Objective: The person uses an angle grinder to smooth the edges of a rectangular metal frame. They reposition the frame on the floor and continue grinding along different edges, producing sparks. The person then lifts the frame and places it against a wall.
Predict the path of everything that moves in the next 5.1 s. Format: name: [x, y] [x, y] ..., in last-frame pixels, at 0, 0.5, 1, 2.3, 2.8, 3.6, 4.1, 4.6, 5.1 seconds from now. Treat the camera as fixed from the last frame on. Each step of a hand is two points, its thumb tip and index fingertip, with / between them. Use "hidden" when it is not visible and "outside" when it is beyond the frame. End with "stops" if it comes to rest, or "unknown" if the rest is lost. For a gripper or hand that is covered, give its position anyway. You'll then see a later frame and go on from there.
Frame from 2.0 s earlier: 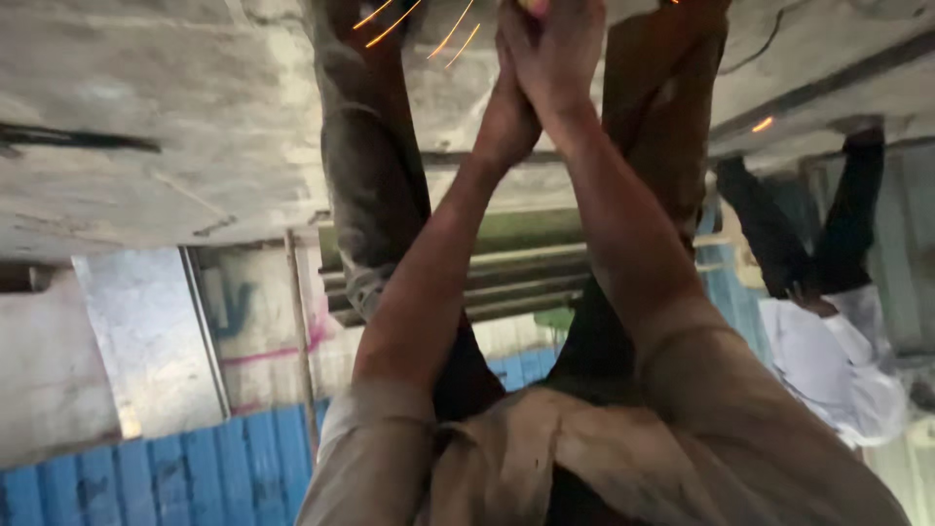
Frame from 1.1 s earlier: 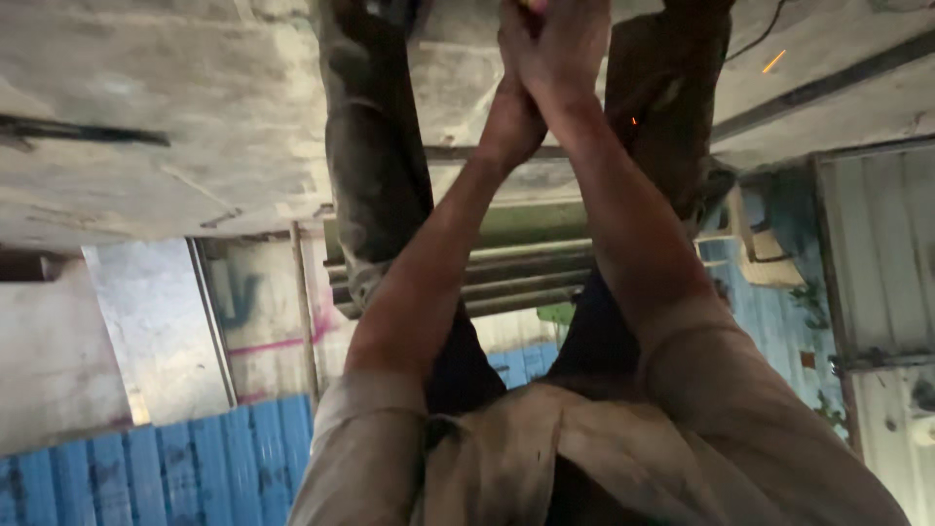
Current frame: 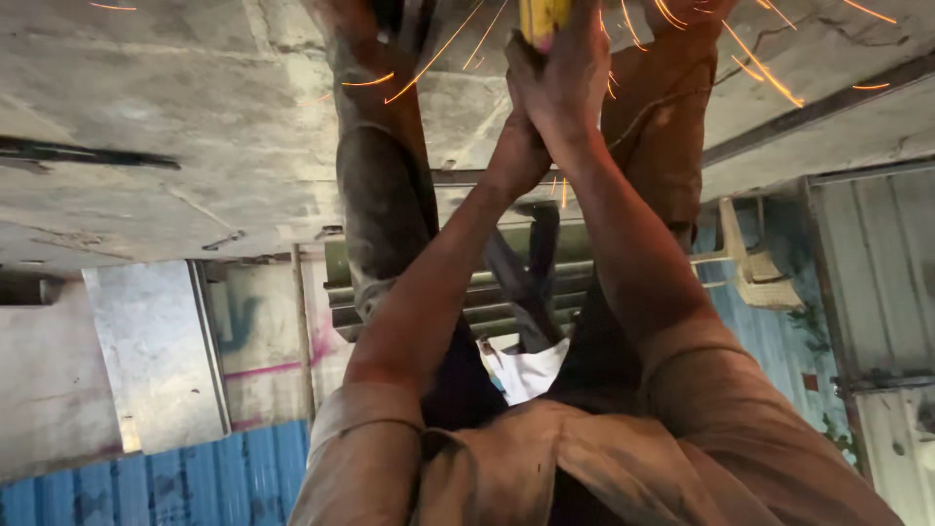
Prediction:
yellow angle grinder: [544, 15] [546, 38] [538, 25] [525, 52] [525, 31] [535, 51] [589, 28] [579, 71] [548, 23]
left hand: [566, 111]/[550, 61] [568, 126]/[558, 88] [538, 96]/[549, 67] [551, 124]/[528, 78] [543, 116]/[536, 77] [558, 127]/[517, 67] [599, 152]/[544, 56] [603, 150]/[549, 50] [630, 156]/[614, 78]
right hand: [522, 37]/[564, 1] [514, 40]/[537, 35] [515, 46]/[561, 12] [500, 55]/[530, 35] [500, 53]/[538, 23] [508, 42]/[538, 36] [561, 42]/[578, 16] [571, 24]/[569, 22] [553, 85]/outside

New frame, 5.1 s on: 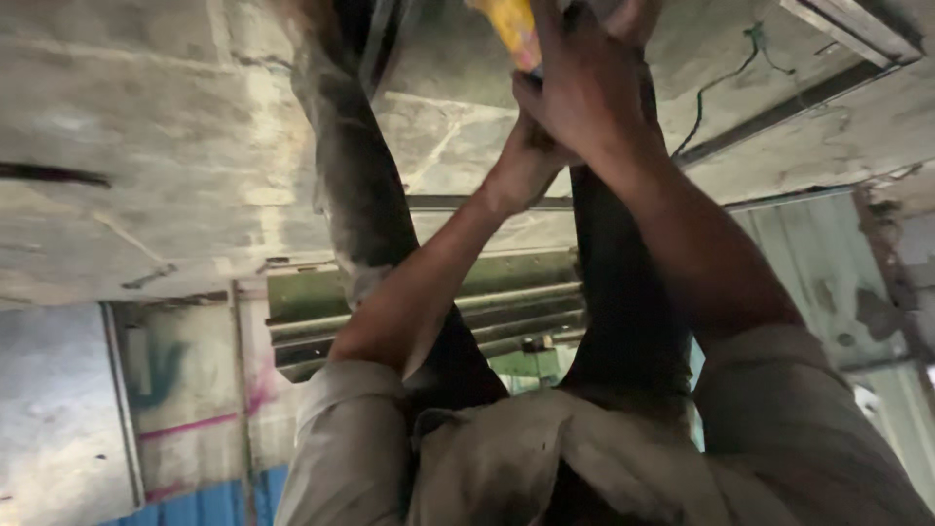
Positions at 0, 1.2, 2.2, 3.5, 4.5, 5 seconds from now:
yellow angle grinder: [513, 25] outside outside [531, 10] [529, 24] [537, 24]
left hand: [589, 151]/[570, 83] [590, 115]/[586, 48] [579, 77]/[573, 41] [550, 94]/[545, 54] [556, 112]/[539, 45] [560, 113]/[544, 47]
right hand: [520, 79]/outside [514, 20]/outside unknown

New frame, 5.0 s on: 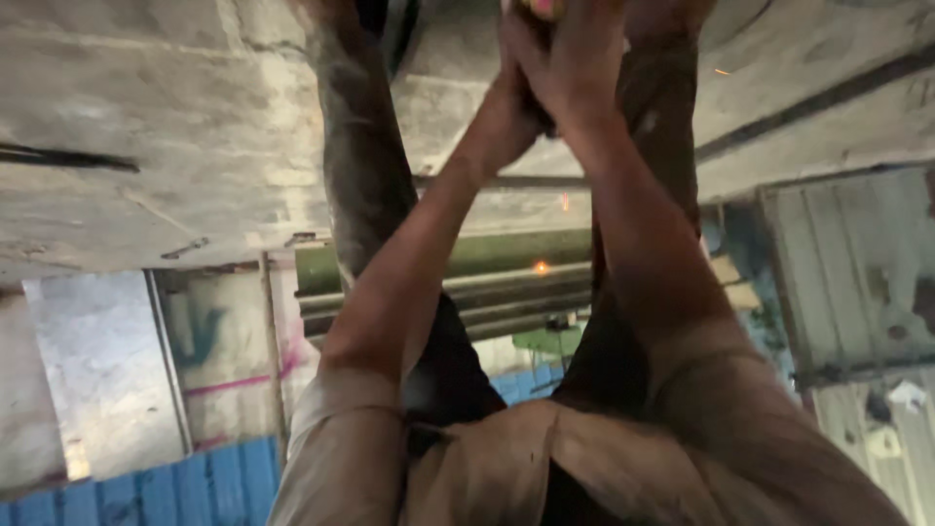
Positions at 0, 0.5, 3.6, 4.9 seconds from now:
yellow angle grinder: [541, 4] [529, 7] outside [404, 218]
left hand: [565, 108]/[550, 31] [555, 101]/[535, 26] [527, 113]/[558, 56] [481, 258]/[436, 215]

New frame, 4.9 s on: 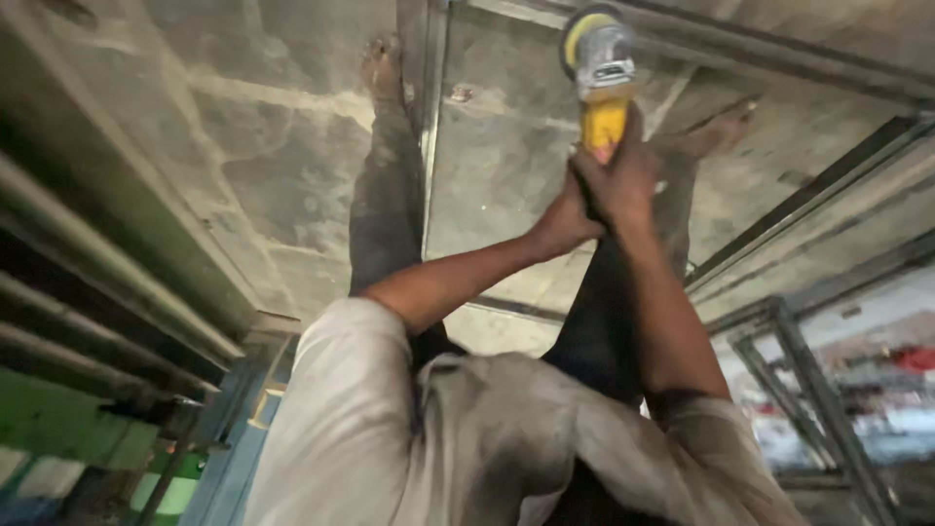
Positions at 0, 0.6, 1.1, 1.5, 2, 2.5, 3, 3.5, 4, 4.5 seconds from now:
yellow angle grinder: [603, 114] [491, 97] [493, 104] [491, 101] [502, 100] [495, 102] [495, 98] [506, 110] [501, 115] [496, 119]
left hand: [614, 227]/[587, 149] [527, 161]/[504, 119] [522, 159]/[518, 133] [520, 159]/[518, 131] [521, 164]/[514, 129] [519, 169]/[519, 141] [516, 163]/[514, 136] [523, 177]/[520, 148] [518, 181]/[514, 146] [514, 183]/[503, 144]
right hand: [574, 155]/[631, 102] [471, 108]/[496, 80] [465, 102]/[485, 90] [464, 98]/[487, 80] [478, 108]/[510, 84] [469, 106]/[487, 75] [470, 109]/[497, 70] [476, 110]/[498, 91] [475, 119]/[511, 98] [472, 121]/[499, 103]

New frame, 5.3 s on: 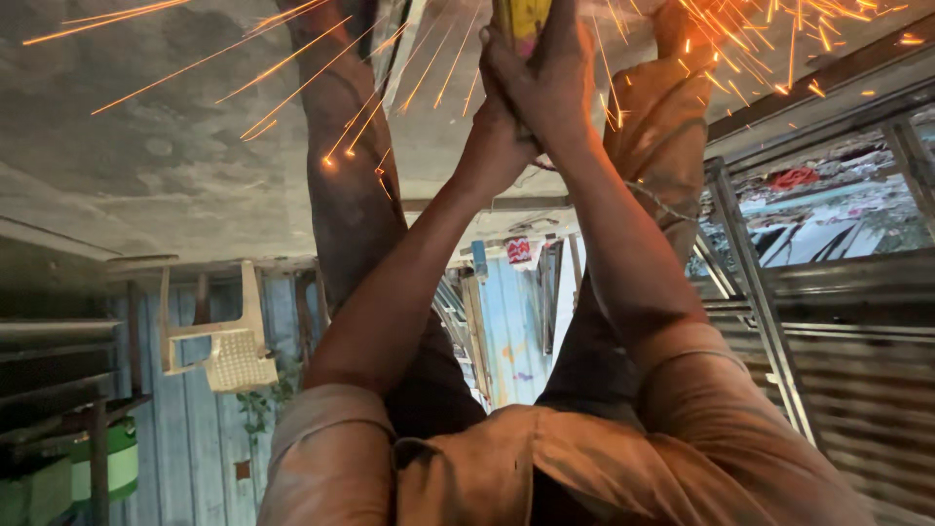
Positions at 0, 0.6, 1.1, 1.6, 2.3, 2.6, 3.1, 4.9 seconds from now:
yellow angle grinder: [526, 18] [560, 3] outside [592, 4] [566, 15] outside [585, 14] outside
left hand: [554, 128]/[506, 47] [576, 124]/[573, 86] [603, 93]/[590, 46] [597, 115]/[579, 58] [571, 93]/[558, 39] [585, 113]/[526, 14] [628, 116]/outside [572, 99]/[564, 57]
right hand: [494, 29]/outside [524, 24]/outside [540, 10]/outside [543, 35]/outside unknown

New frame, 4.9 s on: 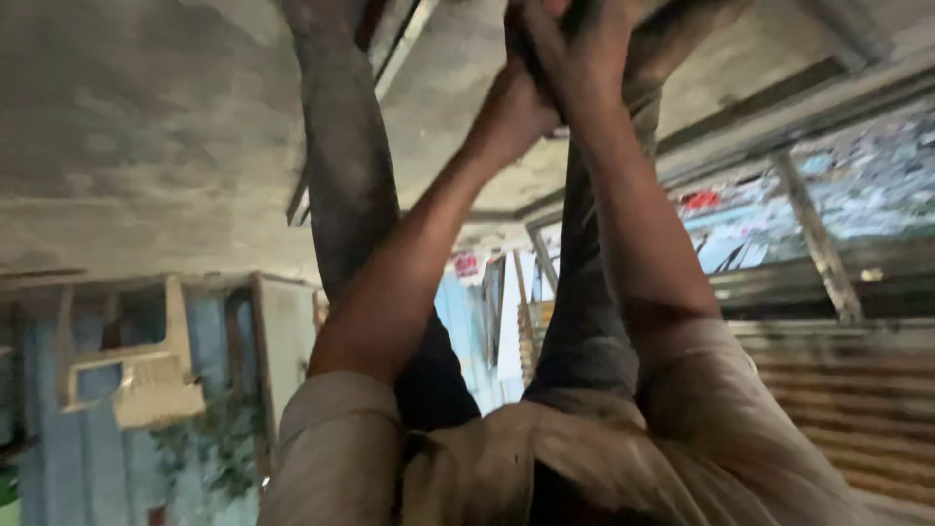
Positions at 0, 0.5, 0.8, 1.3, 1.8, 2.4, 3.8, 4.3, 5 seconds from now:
yellow angle grinder: [555, 6] outside outside [558, 6] outside [546, 0] [553, 19] outside outside
left hand: [574, 111]/[564, 72] [571, 107]/[560, 52] [575, 106]/[554, 46] [575, 95]/[555, 41] [583, 98]/[563, 44] [571, 109]/[537, 38] [568, 107]/[554, 54] [580, 124]/[551, 28] [648, 123]/outside

